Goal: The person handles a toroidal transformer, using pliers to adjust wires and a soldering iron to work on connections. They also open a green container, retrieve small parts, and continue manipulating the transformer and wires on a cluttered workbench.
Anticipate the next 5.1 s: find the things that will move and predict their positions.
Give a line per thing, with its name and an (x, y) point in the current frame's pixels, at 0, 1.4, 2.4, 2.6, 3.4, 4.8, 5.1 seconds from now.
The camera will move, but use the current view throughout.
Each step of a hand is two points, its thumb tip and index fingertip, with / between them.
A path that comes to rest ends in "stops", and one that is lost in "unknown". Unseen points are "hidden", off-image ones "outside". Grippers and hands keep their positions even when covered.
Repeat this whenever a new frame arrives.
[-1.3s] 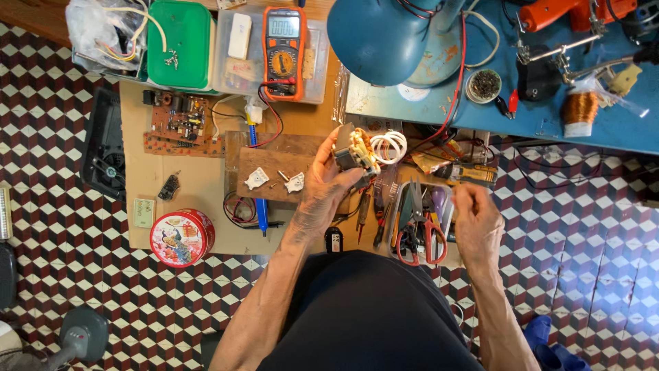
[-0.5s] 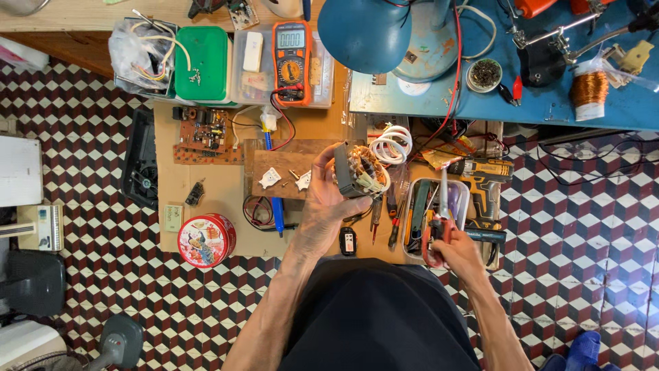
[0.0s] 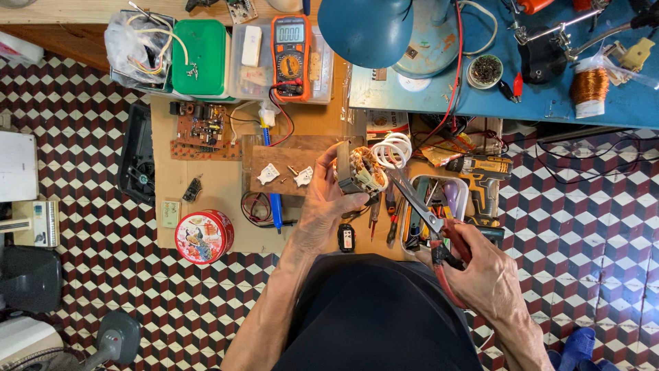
copper-wound motor stator with white cable: (360, 171) (357, 170) (357, 159) (352, 149) (352, 112) stops
red-handled scissors: (435, 229) (425, 217) (434, 228) (421, 222) (379, 118) stops
left hand: (364, 201)/(346, 147) (356, 195)/(346, 148) (344, 168)/(356, 145) (334, 152)/(359, 142) (324, 96)/(356, 101) (327, 99)/(359, 105) (328, 99)/(359, 106)
right hand: (421, 255)/(451, 227) (426, 240)/(442, 226) (424, 243)/(450, 235) (429, 227)/(441, 227) (374, 100)/(369, 103) (384, 101)/(372, 85) (383, 102)/(370, 86)

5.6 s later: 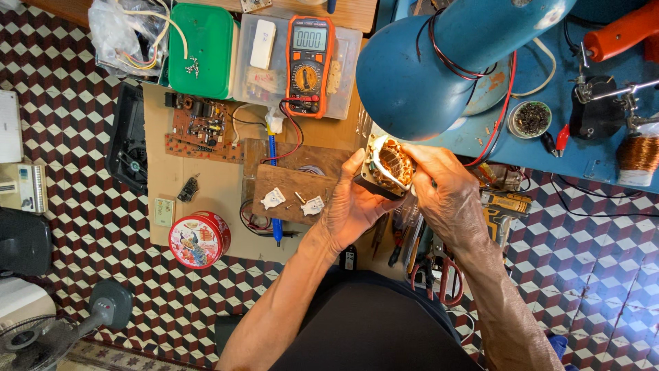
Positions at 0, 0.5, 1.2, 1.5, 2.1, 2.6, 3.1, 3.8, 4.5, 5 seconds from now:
copper-wound motor stator with white cable: (388, 166) (383, 167) (378, 166) (373, 166) (377, 171) (381, 175) (387, 175) (387, 171) (392, 176) (401, 188)
left hand: (358, 153)/(390, 154) (363, 168)/(385, 151) (354, 165)/(378, 150) (345, 163)/(375, 150) (356, 175)/(380, 160) (362, 175)/(381, 161) (359, 168)/(388, 162) (353, 158)/(399, 157) (370, 162)/(395, 157) (375, 165)/(401, 165)
right hand: (423, 168)/(409, 143) (420, 165)/(406, 161) (412, 170)/(406, 169) (411, 174)/(403, 167) (411, 180)/(413, 162) (390, 213)/(385, 184) (389, 210)/(398, 181) (389, 202)/(427, 143) (391, 216)/(429, 146) (386, 220)/(409, 159)

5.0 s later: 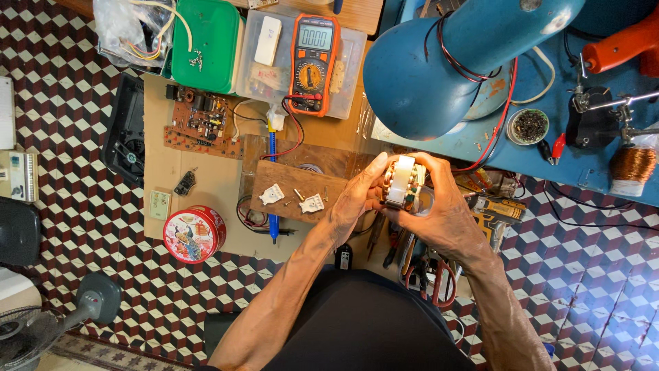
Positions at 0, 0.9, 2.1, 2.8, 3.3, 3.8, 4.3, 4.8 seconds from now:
copper-wound motor stator with white cable: (403, 182) (404, 197) (400, 212) (391, 235) (348, 232) (293, 218) (348, 274) (316, 266)
left hand: (379, 158)/(403, 162) (404, 219)/(402, 196) (402, 231)/(395, 185) (368, 230)/(390, 221) (327, 235)/(359, 218) (265, 234)/(311, 207) (332, 277)/(356, 251) (289, 281)/(329, 260)
right hand: (387, 213)/(412, 153) (399, 232)/(416, 182) (386, 247)/(403, 191) (468, 210)/(452, 199) (560, 234)/(548, 238) (534, 276)/(539, 284) (508, 294)/(504, 254) (460, 301)/(453, 277)

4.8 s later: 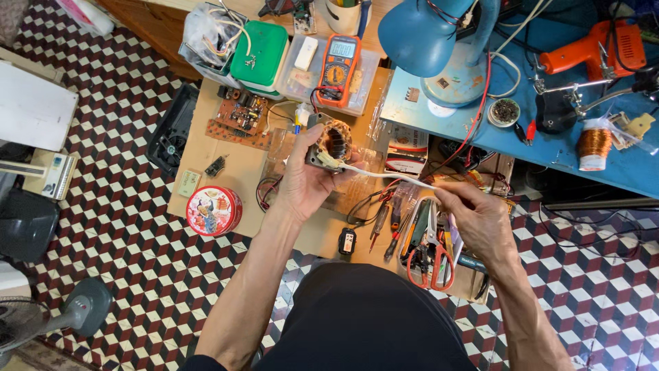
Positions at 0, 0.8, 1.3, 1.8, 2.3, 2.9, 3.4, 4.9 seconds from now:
copper-wound motor stator with white cable: (331, 144) (347, 156) (354, 135) (368, 128) (352, 194) (378, 208) (409, 145) (413, 103)
left hand: (314, 126)/(342, 136) (323, 139)/(360, 144) (331, 109)/(363, 125) (340, 90)/(372, 124) (337, 155)/(375, 173) (375, 151)/(403, 214) (387, 143)/(399, 136) (389, 93)/(405, 102)
right hand: (441, 194)/(436, 185) (449, 226)/(438, 218) (412, 276)/(404, 266) (445, 350)/(438, 337) (382, 306)/(401, 286) (380, 213)/(391, 202) (415, 134)/(424, 149) (425, 90)/(430, 98)

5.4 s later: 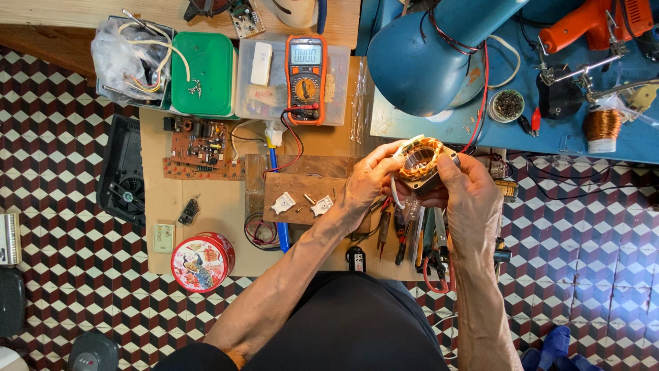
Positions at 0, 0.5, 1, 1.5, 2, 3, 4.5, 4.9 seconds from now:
copper-wound motor stator with white cable: (424, 163) (430, 217) (417, 249) (405, 264) (388, 292) (387, 270) (357, 297) (357, 296)
white plastic plate with markings: (283, 203) (283, 203) (283, 203) (279, 205) (275, 206) (197, 95) (209, 68) (209, 68)
left hand: (397, 158)/(409, 147) (384, 228)/(380, 199) (295, 239)/(270, 205) (305, 237)/(317, 176) (277, 232)/(266, 201) (198, 100)/(185, 96) (289, 211)/(285, 207) (282, 218)/(275, 214)
right hand: (444, 158)/(440, 156) (438, 216)/(443, 202) (420, 250)/(436, 232) (409, 269)/(423, 250) (390, 300)/(403, 284) (389, 274)/(401, 258) (361, 310)/(380, 292) (361, 310)/(381, 291)

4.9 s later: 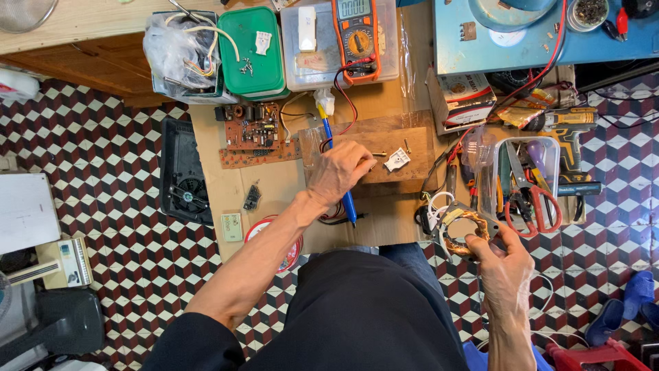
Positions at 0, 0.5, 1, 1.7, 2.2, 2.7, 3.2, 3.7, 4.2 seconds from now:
copper-wound motor stator with white cable: (461, 229) (446, 227) (436, 236) (441, 235) (449, 225) (448, 220) (449, 221) (410, 216) (419, 216)
short brass pin: (380, 154) (380, 154) (380, 154) (380, 154) (380, 150) hidden hidden hidden (257, 72)
thin brass screw: (407, 145) (407, 145) (407, 145) (407, 145) (407, 145) (410, 141) (414, 136) (336, 99) (267, 67)
left hand: (369, 163)/(362, 160) (357, 154)/(351, 154) (257, 63)/(256, 67) (374, 162)/(377, 152) (376, 155)/(373, 149) (410, 133)/(420, 123) (413, 139)/(411, 127) (265, 70)/(256, 71) (295, 81)/(288, 74)
right hand: (472, 238)/(485, 220) (458, 235)/(468, 216) (442, 243)/(456, 225) (448, 242)/(458, 225) (458, 232)/(471, 215) (456, 228)/(464, 210) (458, 229)/(465, 211) (415, 220)/(424, 202) (430, 220)/(436, 204)

